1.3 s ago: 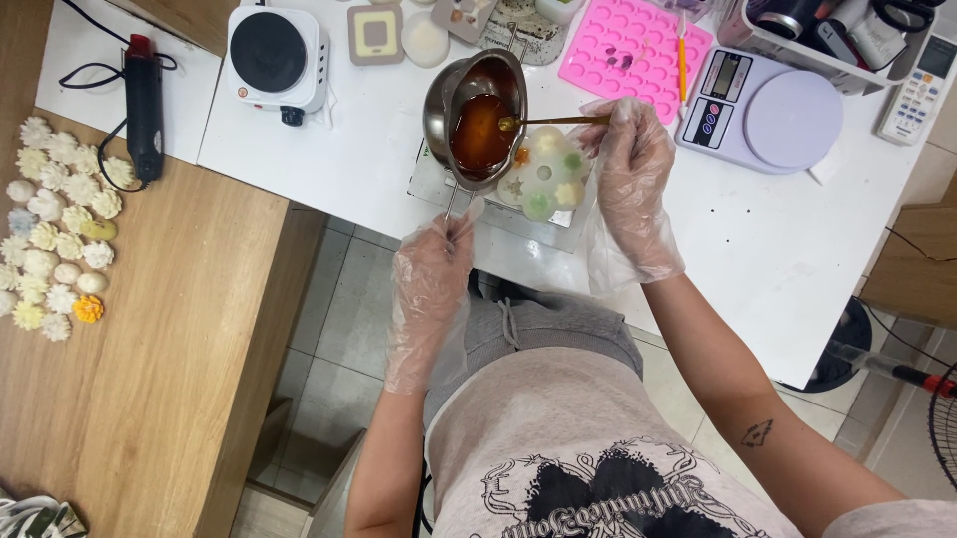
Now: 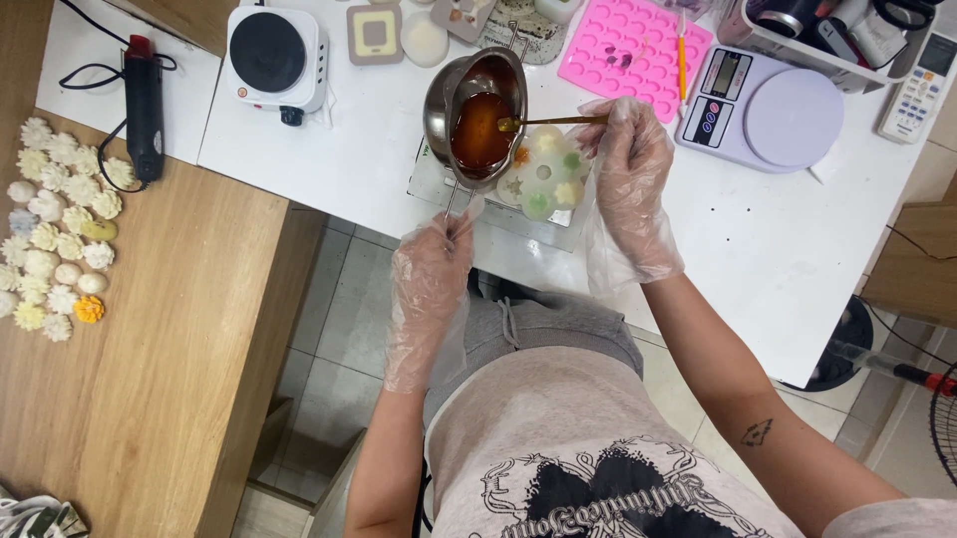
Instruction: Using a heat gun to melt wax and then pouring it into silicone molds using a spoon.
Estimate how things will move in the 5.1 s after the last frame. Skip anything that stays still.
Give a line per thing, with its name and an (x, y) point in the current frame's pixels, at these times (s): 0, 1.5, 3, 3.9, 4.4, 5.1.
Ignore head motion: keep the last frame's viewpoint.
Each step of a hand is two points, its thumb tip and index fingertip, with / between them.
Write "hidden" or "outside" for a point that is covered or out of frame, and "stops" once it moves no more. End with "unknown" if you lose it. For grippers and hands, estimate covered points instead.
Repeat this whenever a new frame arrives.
stainless steel melting pot: (476, 118) (459, 132) (439, 140) (445, 141) (456, 141) (456, 142)
long gold spoon: (559, 121) (554, 128) (564, 205) (559, 180) (516, 150) (519, 149)
left hand: (463, 224)/(456, 224) (463, 229)/(453, 261) (416, 236)/(397, 259) (426, 246)/(417, 258) (435, 245)/(427, 258) (438, 248)/(430, 259)
right hand: (618, 107)/(595, 113) (624, 108)/(594, 119) (637, 200)/(608, 208) (634, 185)/(608, 192) (575, 142)/(553, 153) (588, 138)/(564, 145)

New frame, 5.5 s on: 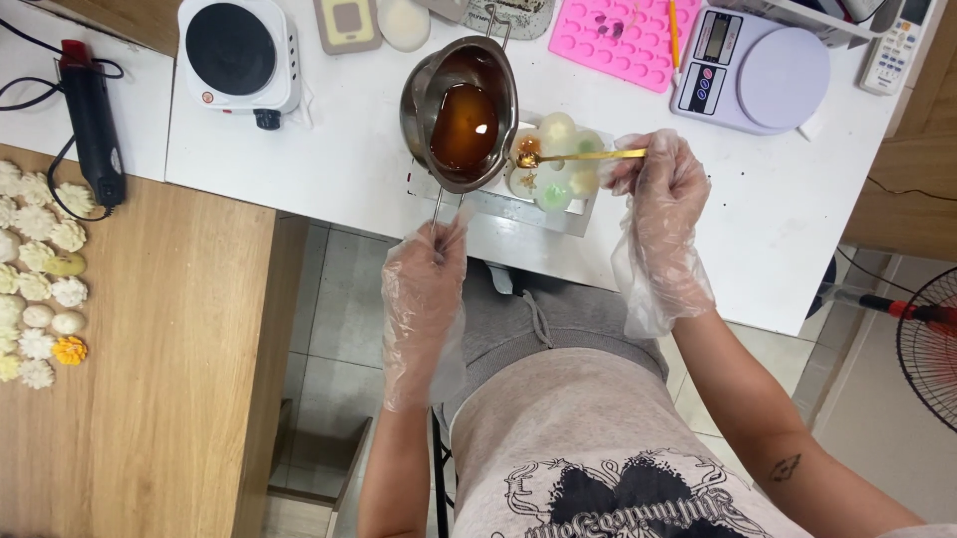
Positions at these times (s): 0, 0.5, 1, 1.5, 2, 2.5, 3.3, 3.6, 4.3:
stainless steel melting pot: (461, 115) (458, 114) (455, 115) (455, 113) (460, 117) (493, 126) (498, 120) (497, 120) (489, 122)
long gold spoon: (583, 157) (582, 181) (577, 179) (574, 179) (586, 175) (565, 117) (562, 117) (556, 130) (557, 129)
left hand: (458, 229)/(450, 241) (458, 226)/(451, 244) (455, 226)/(447, 243) (454, 224)/(446, 241) (457, 226)/(449, 243) (478, 236)/(471, 250) (478, 235)/(470, 252) (478, 235)/(468, 250) (473, 234)/(465, 247)
right hand: (659, 140)/(629, 149) (653, 154)/(627, 169) (644, 148)/(619, 166) (636, 145)/(618, 165) (661, 150)/(639, 167) (643, 108)/(620, 116) (634, 103)/(608, 110) (623, 103)/(595, 118) (636, 96)/(603, 114)

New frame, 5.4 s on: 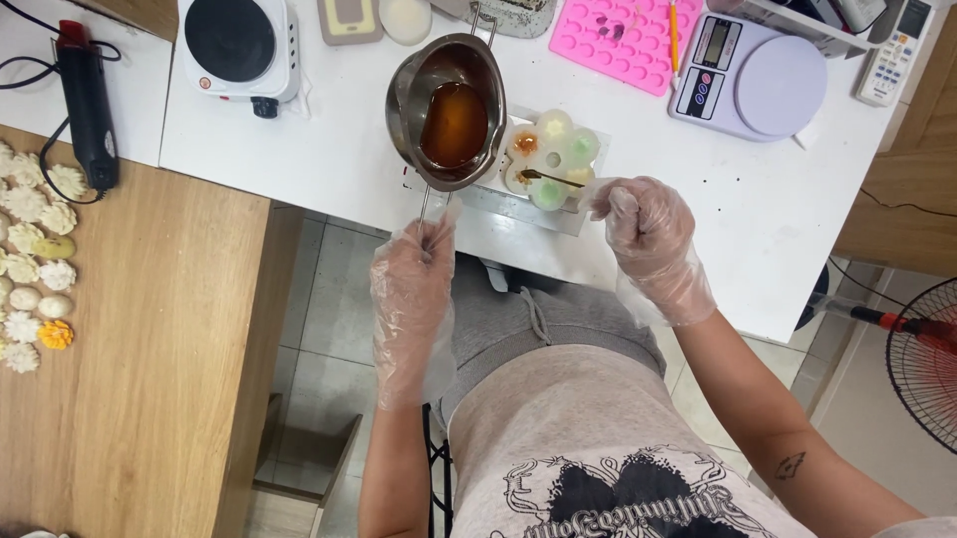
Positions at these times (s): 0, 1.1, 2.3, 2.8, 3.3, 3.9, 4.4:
stainless steel melting pot: (447, 114) (473, 120) stops
long gold spoon: (568, 182) (534, 148) (526, 150) (528, 113) (520, 130) (531, 124) (519, 124)
right hand: (617, 188)/(613, 203) (602, 119)/(580, 134) (585, 122)/(564, 140) (592, 106)/(569, 114) (587, 105)/(565, 120) (599, 100)/(575, 116) (593, 97)/(568, 110)

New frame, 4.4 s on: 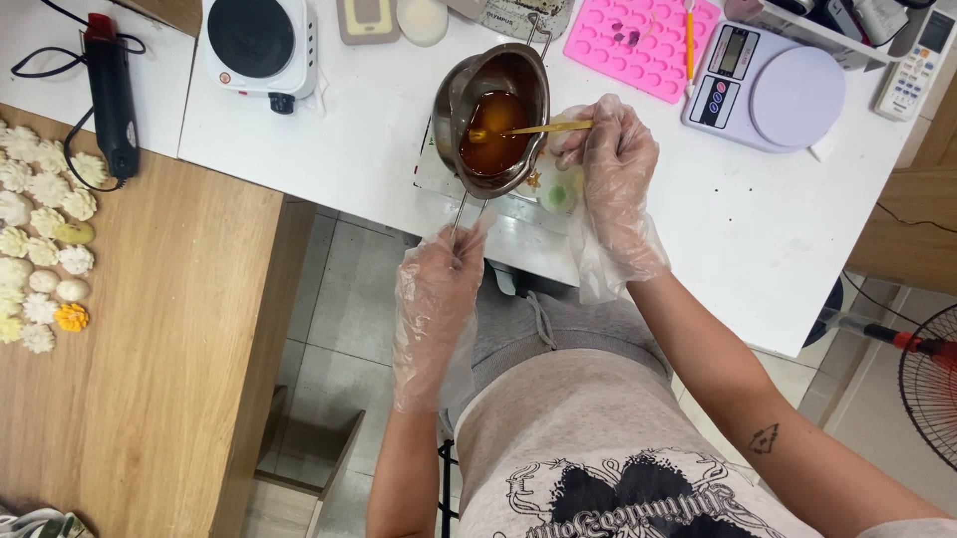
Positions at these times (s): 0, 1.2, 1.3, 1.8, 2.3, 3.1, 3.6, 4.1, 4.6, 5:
stainless steel melting pot: (490, 121) (463, 118) (464, 119) (467, 121) (475, 122) (476, 121) (479, 123) (478, 121) (480, 122) (472, 121)
long gold spoon: (532, 130) (585, 172) (584, 173) (582, 168) (521, 150) (520, 152) (514, 158) (543, 146) (542, 153) (570, 155)
right hand: (607, 106)/(581, 118) (657, 153)/(631, 167) (654, 161)/(628, 173) (649, 167)/(631, 177) (585, 132)/(564, 144) (587, 132)/(568, 139) (583, 135)/(562, 146) (607, 127)/(590, 136) (613, 119)/(589, 137) (651, 126)/(620, 145)

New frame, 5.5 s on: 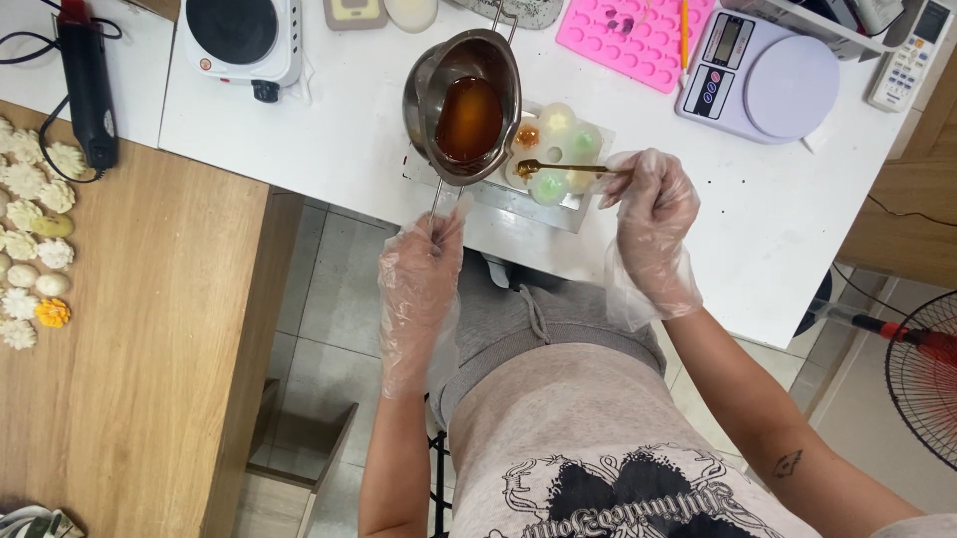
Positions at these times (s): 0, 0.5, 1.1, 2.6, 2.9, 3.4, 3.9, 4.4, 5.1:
stainless steel melting pot: (464, 108) (461, 109) (476, 111) (482, 116) (481, 116) (470, 110) (467, 110) (463, 113) (457, 117)
long gold spoon: (574, 167) (568, 170) (535, 143) (518, 142) (521, 144) (575, 159) (576, 164) (564, 175) (554, 99)
right hand: (649, 159)/(625, 172) (621, 177)/(608, 196) (601, 127)/(580, 140) (587, 110)/(565, 131) (592, 109)/(563, 133) (650, 132)/(620, 152) (648, 150)/(622, 163) (607, 192)/(607, 202) (638, 73)/(605, 86)

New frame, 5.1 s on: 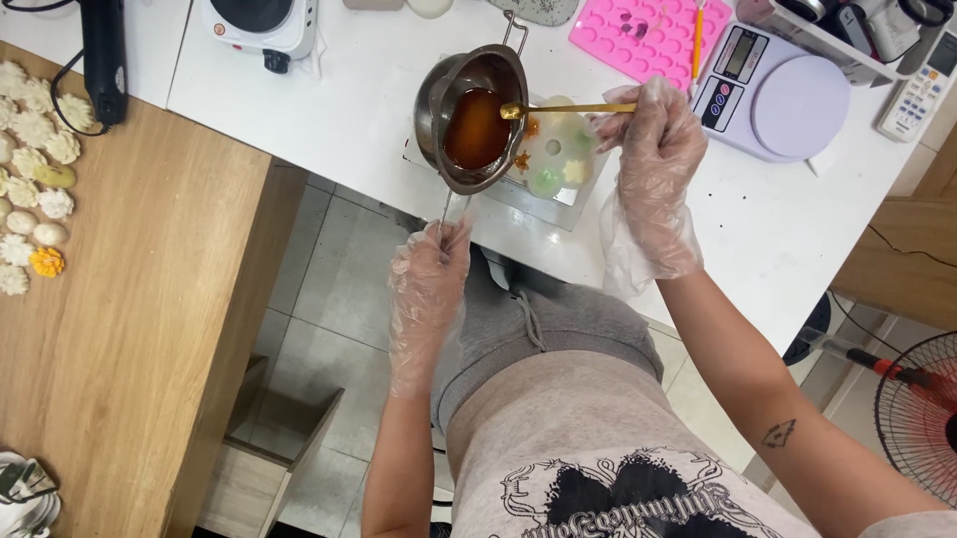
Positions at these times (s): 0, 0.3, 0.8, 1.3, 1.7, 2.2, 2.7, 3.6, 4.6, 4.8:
long gold spoon: (568, 109) (530, 115) (526, 122) (530, 119) (536, 119) (546, 128) (573, 153) (559, 129) (518, 147) (521, 137)
right hand: (653, 90)/(619, 100) (594, 88)/(571, 106) (592, 93)/(571, 109) (595, 95)/(577, 111) (605, 94)/(584, 106) (621, 98)/(597, 112) (647, 128)/(619, 146) (635, 115)/(608, 125) (584, 123)/(565, 134) (591, 116)/(569, 126)

